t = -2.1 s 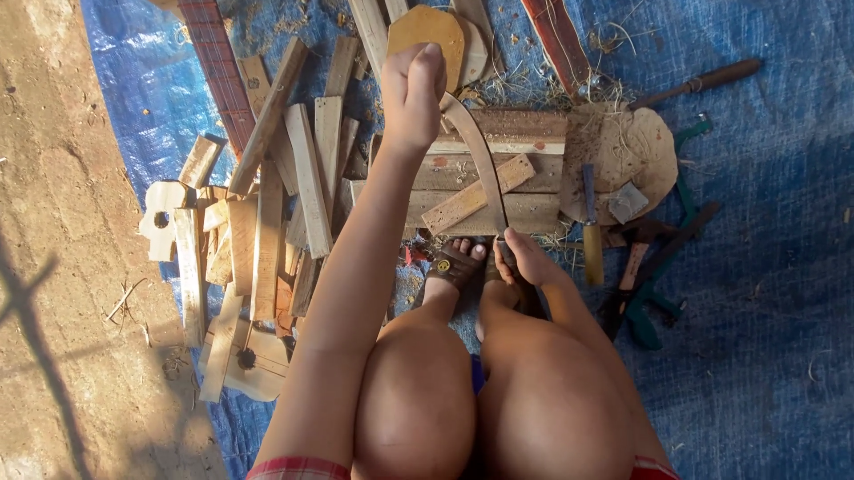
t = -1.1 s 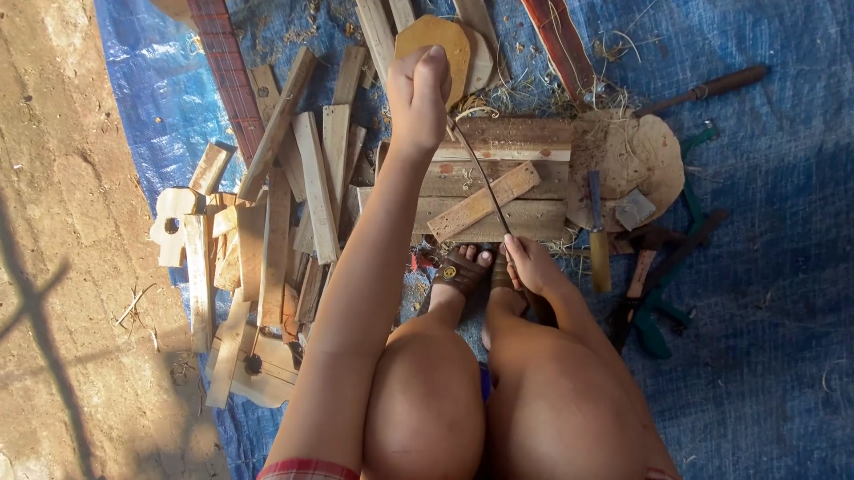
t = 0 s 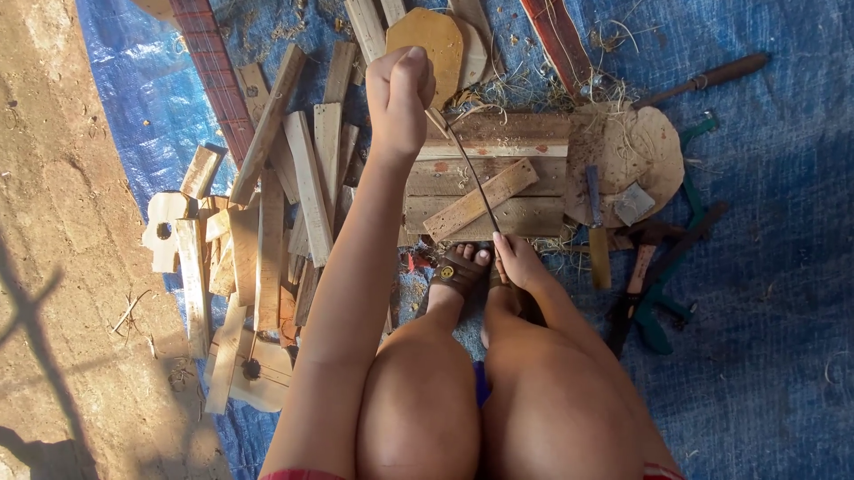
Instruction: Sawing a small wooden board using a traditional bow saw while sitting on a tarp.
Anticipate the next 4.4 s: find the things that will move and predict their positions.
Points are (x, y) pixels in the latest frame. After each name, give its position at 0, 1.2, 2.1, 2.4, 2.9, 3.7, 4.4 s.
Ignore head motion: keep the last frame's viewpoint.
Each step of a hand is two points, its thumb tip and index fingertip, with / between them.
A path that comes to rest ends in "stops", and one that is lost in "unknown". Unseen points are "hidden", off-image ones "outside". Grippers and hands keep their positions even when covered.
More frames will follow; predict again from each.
thin wooden stick: (432, 117) (352, 133) (394, 150) (405, 155) hidden hidden (383, 125)
left hand: (410, 58)/(416, 98) (237, 105)/(255, 167) (280, 110)/(341, 148) (350, 93)/(393, 130) (371, 89)/(409, 125) (358, 81)/(404, 108) (332, 62)/(364, 95)

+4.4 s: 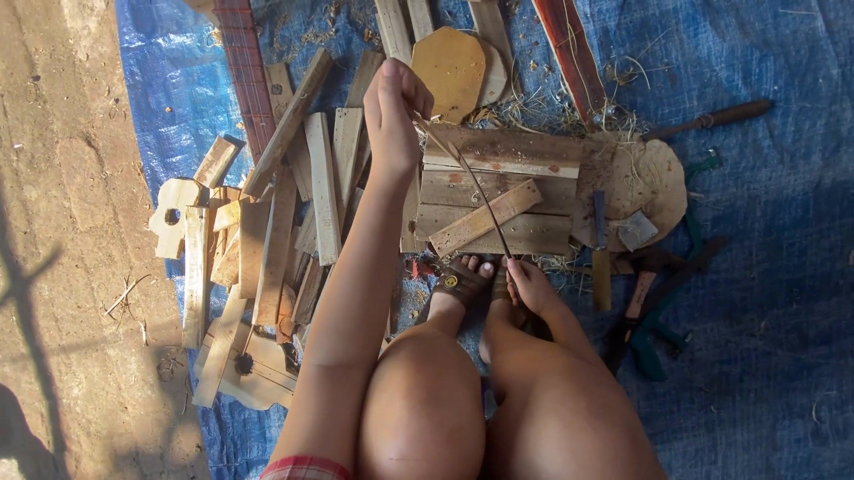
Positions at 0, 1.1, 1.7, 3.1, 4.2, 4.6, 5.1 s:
thin wooden stick: (424, 128) (455, 143) (458, 139) (446, 145) (423, 160) (377, 136) (382, 156)
left hand: (386, 65)/(410, 99) (427, 71)/(416, 125) (442, 68)/(431, 118) (419, 83)/(416, 132) (337, 102)/(360, 162) (181, 116)/(230, 177) (205, 161)/(244, 202)
right hand: (513, 258)/(506, 278) (510, 257)/(506, 292) (507, 252)/(501, 289) (508, 260)/(501, 290) (503, 269)/(500, 303) (506, 268)/(504, 299) (515, 261)/(506, 279)

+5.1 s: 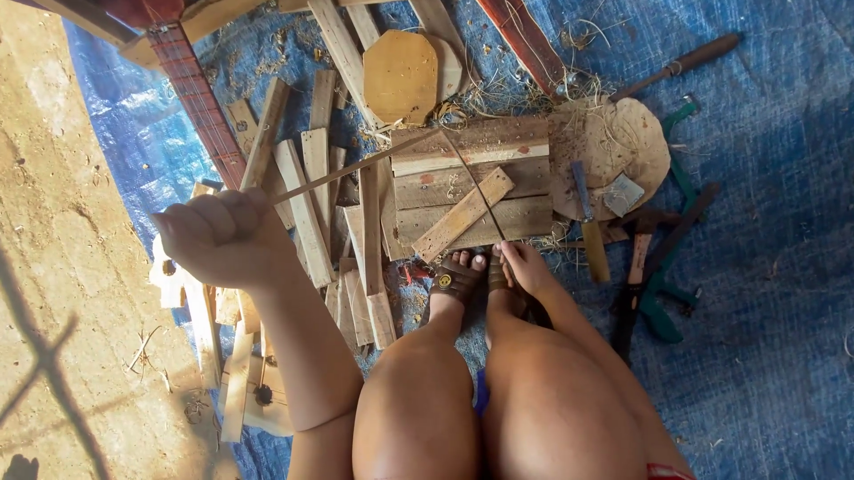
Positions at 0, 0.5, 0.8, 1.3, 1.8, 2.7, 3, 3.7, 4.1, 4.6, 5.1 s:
thin wooden stick: (334, 175) (367, 192) (364, 230) (382, 234) (390, 227) (394, 228) (390, 225) (397, 215) (405, 216) (425, 231) (480, 226)
left hand: (155, 220)/(204, 250) (143, 280)/(211, 277) (166, 281)/(240, 275) (219, 261)/(275, 254) (196, 249)/(258, 251) (183, 238)/(244, 250) (181, 237)/(242, 247) (191, 238)/(260, 243) (190, 236)/(261, 241) (256, 214)/(304, 235) (315, 249)/(370, 269)
right hand: (504, 242)/(500, 261) (518, 249)/(538, 252) (482, 220)/(473, 191) (459, 235)/(455, 228) (512, 191)/(496, 187) (531, 209)/(525, 211) (516, 220)/(511, 210) (512, 217)/(511, 214) (559, 198)/(522, 211) (550, 197)/(543, 213) (567, 191)/(541, 199)

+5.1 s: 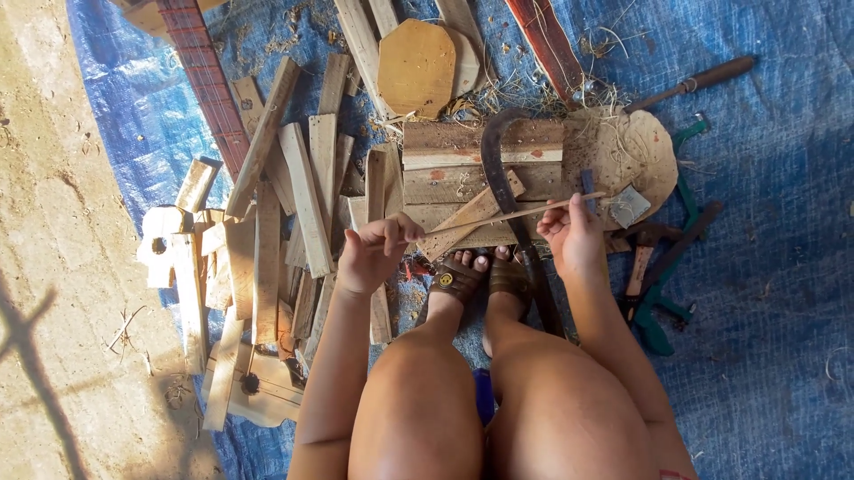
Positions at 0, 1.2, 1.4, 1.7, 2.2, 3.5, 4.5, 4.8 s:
curved sickle knife: (510, 209) (510, 209) (510, 209) (525, 208) (507, 214) (483, 223) (471, 223) (479, 223)
thin wooden stick: (494, 219) hidden hidden (443, 162) (371, 133) (425, 159) (414, 164) (421, 164)
left hand: (329, 227)/(382, 252) (549, 98)/(538, 115) (482, 102)/(474, 127) (391, 88)/(404, 119) (296, 103)/(339, 123) (372, 105)/(398, 135) (346, 119)/(371, 145) (359, 118)/(384, 145)
right hand: (580, 192)/(552, 198) (488, 159)/(479, 140) (531, 161)/(525, 145) (520, 251)/(544, 251) (512, 254)/(516, 271) (491, 249)/(497, 283) stops

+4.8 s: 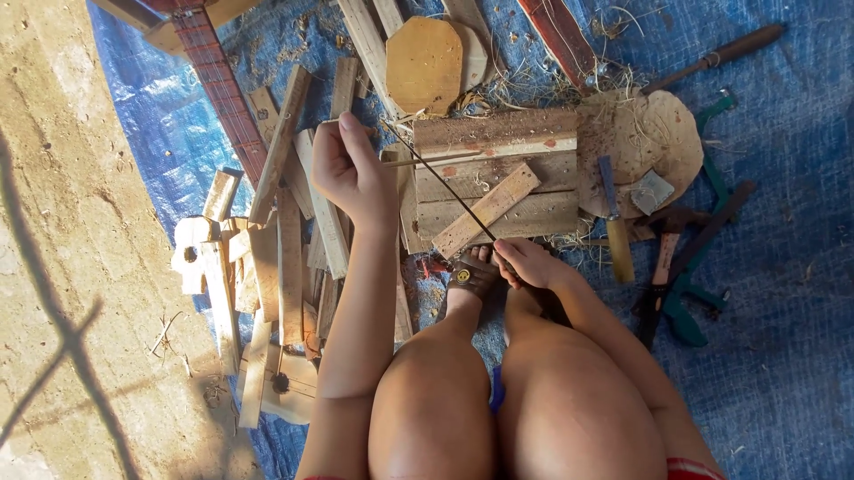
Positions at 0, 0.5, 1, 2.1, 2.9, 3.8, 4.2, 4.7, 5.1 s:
curved sickle knife: (474, 217) (488, 215) (492, 204) (492, 210) (495, 208) (492, 220) (495, 216) (500, 213) (492, 216)
thin wooden stick: (407, 163) (417, 168) (431, 160) (421, 163) (414, 166) (442, 166) stops
left hand: (341, 121)/(369, 146) (367, 129)/(390, 156) (384, 127)/(405, 155) (344, 151)/(396, 167) (306, 162)/(365, 179) (390, 155)/(430, 184) (384, 149)/(424, 180) (389, 156)/(427, 186) (379, 157)/(420, 185)
right hand: (494, 245)/(502, 273) (504, 239)/(510, 269) (505, 232)/(511, 262) (503, 238)/(505, 270) (506, 239)/(505, 272) (505, 252)/(516, 296) (503, 246)/(513, 285) stops

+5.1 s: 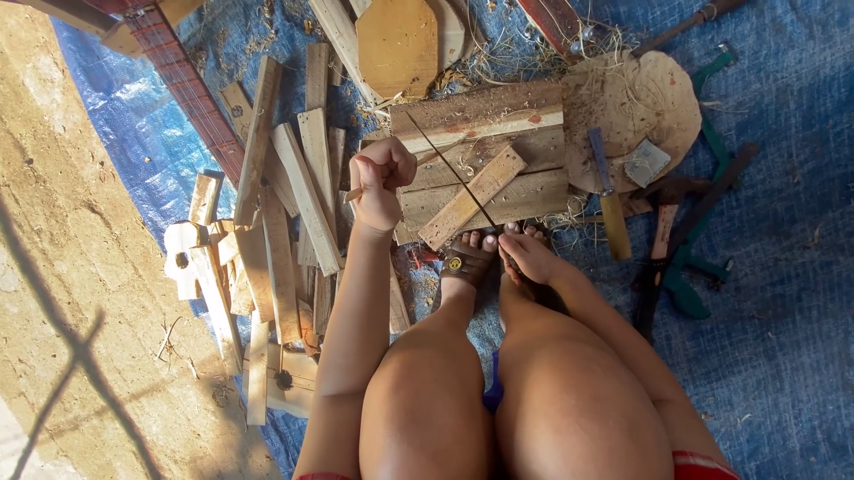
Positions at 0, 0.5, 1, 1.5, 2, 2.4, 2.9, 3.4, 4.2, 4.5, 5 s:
thin wooden stick: (418, 160) (401, 162) (371, 180) (343, 189) (339, 181) (354, 181) (351, 184) (345, 191) (296, 191) (318, 190) (383, 177)
left hand: (349, 157)/(400, 180) (303, 165)/(371, 177) (250, 190)/(328, 195) (194, 217)/(283, 213) (211, 215)/(294, 203) (235, 211)/(313, 198) (238, 209)/(301, 200) (217, 219)/(282, 214) (145, 237)/(218, 229) (186, 224)/(256, 216) (278, 194)/(357, 173)

